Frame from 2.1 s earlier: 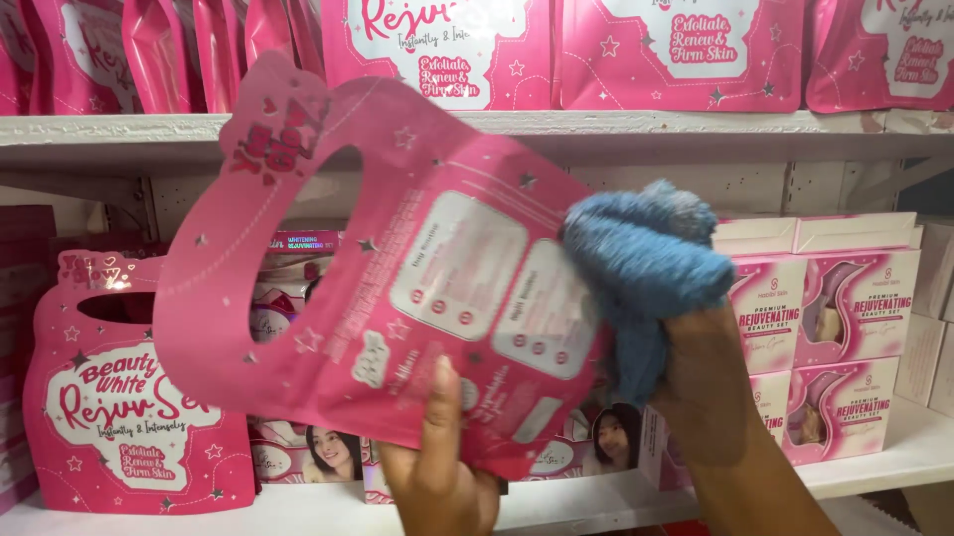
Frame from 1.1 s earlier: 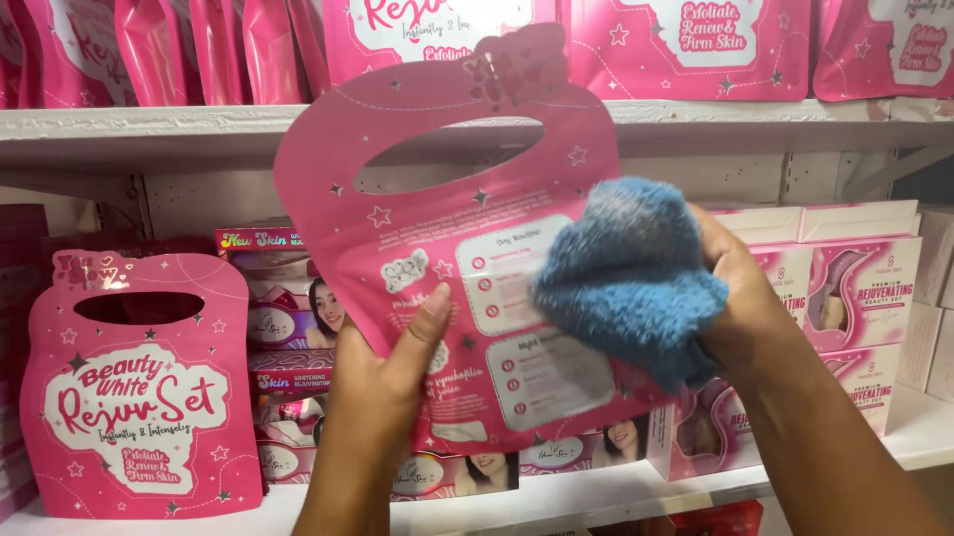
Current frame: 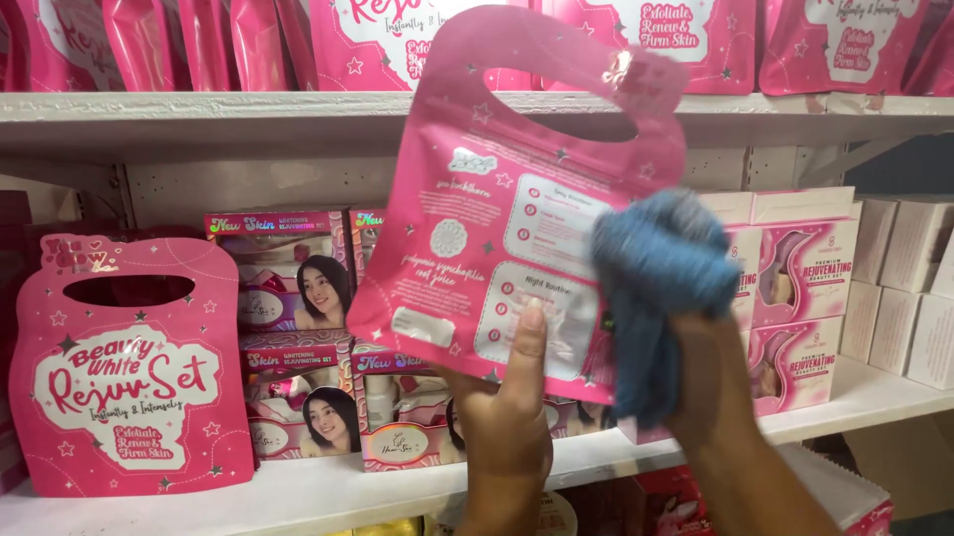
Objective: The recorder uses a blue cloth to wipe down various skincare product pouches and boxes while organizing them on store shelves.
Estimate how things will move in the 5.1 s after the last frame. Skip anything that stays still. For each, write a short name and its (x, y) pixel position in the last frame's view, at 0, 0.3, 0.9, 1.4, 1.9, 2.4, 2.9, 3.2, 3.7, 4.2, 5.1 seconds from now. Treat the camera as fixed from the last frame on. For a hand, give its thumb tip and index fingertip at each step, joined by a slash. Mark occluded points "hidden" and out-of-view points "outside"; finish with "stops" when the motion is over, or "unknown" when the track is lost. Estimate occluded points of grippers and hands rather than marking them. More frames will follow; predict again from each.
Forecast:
blue cloth: (660, 286) (720, 222) (651, 262) (743, 202) (671, 292) (660, 261) (798, 245) (951, 286) (539, 259) (472, 270) (523, 288)
pink Rejuv Set pouch: (525, 216) (530, 198) (526, 211) (540, 234) (517, 234) (494, 230) (600, 203) (747, 203) (482, 128) (447, 145) hidden
left hand: (523, 316)/(455, 285) (565, 312)/(531, 279) (549, 311)/(520, 281) (486, 290)/(312, 299) (421, 302)/(373, 278) (436, 311)/(397, 272) (572, 316)/(446, 235) (654, 326)/(580, 237) (536, 314)/(502, 253) (483, 308)/(477, 262) unknown
right hand: (638, 253)/(643, 241) (706, 212)/(694, 176) (648, 263)/(645, 216) (734, 199)/(719, 170) (631, 312)/(595, 286) (616, 281)/(580, 263) (736, 247)/(689, 224) (836, 276)/(809, 241) (550, 294)/(570, 214) (497, 289)/(521, 182) (449, 408)/(460, 365)

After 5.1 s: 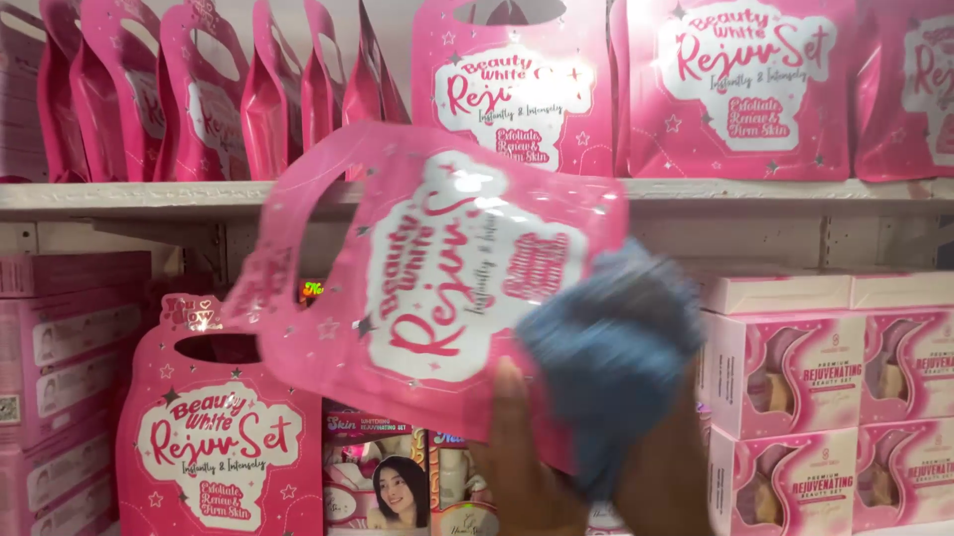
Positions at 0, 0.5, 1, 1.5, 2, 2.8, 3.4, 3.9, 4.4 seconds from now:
blue cloth: (611, 357) (591, 386) (670, 223) (562, 243) (520, 270) (417, 184) (406, 194) (380, 197) (364, 207)
pink Rejuv Set pouch: hidden hidden (442, 267) (417, 244) (324, 209) outside (199, 93) (211, 113) (219, 113)
right hand: (531, 485)/(543, 437) (456, 320)/(464, 286) (563, 103)/(546, 86) (582, 211)/(571, 172) (544, 265)/(548, 207) (418, 158)/(422, 132) (413, 167)/(425, 151) (393, 176)/(401, 142) (363, 182)/(357, 152)

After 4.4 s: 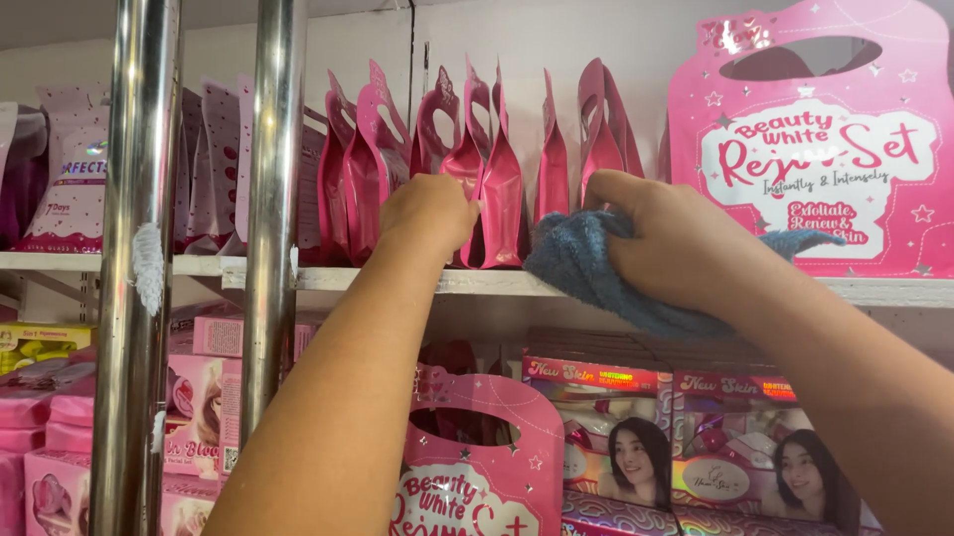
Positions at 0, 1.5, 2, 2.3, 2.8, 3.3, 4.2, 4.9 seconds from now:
blue cloth: (596, 268) (571, 292) (600, 227) (564, 263) (600, 278) (595, 277) (631, 267) (845, 480)
pink Rejuv Set pouch: (464, 171) (465, 188) (572, 195) stops
pink Rejuv Set pouch: (502, 182) (502, 182) (502, 182) (505, 158) (506, 161) (510, 153) (462, 91) (793, 334)
left hand: (479, 205)/(453, 222) (425, 252)/(427, 248) (489, 233)/(493, 211) (510, 231)/(493, 220) (523, 245)/(507, 225) (527, 240)/(492, 216) (442, 173)/(354, 127) outside/(603, 459)
right hand: (601, 240)/(590, 204) (551, 253)/(578, 260) (608, 198)/(618, 146) (579, 221)/(597, 206) (596, 250)/(607, 241) (586, 252)/(604, 257) (653, 272)/(596, 226) outside/(837, 337)

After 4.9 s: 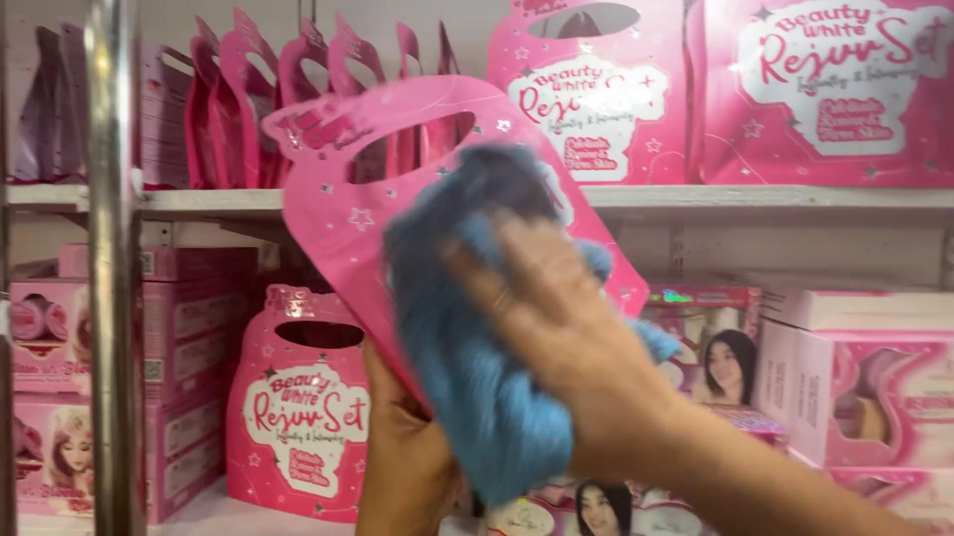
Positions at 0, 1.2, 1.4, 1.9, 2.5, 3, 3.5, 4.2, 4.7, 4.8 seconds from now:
blue cloth: (477, 328) (707, 478) (763, 379) (742, 508) (703, 411) (705, 393) (853, 398) outside outside outside
pink Rejuv Set pouch: (440, 238) (560, 345) (556, 374) (538, 349) (593, 327) (619, 317) (633, 348) (735, 349) (822, 358) (796, 343)
left hand: (477, 447)/(390, 354) outside (681, 473)/(651, 433) (679, 437)/(652, 395) (658, 478)/(642, 430) (658, 480)/(646, 427) (571, 425)/(637, 389) (547, 372)/(633, 359) (838, 531)/(745, 431) (807, 499)/(731, 414)
right hand: (471, 394)/(464, 239) (755, 383)/(746, 368) (819, 363)/(771, 353) (775, 403)/(738, 386) (699, 447)/(693, 357) (674, 431)/(664, 334) (843, 367)/(884, 295) outside outside outside

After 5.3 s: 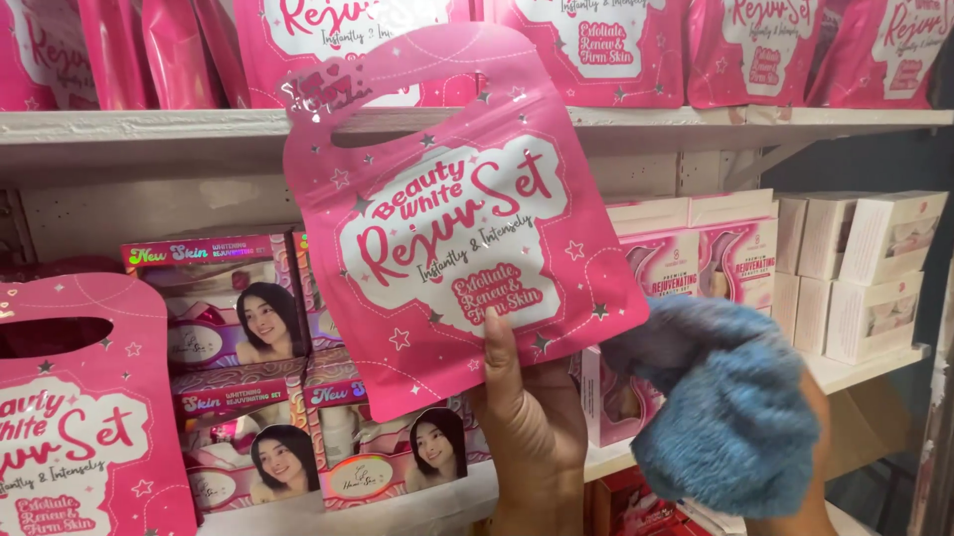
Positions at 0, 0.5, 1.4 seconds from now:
blue cloth: (718, 402) (681, 412) (692, 384)
pink Rejuv Set pouch: (462, 231) (465, 223) (501, 212)
left hand: (493, 323)/(477, 282) (504, 320)/(471, 287) (510, 320)/(497, 284)
right hand: (707, 339)/(671, 311) (730, 357)/(704, 314) (644, 315)/(632, 297)

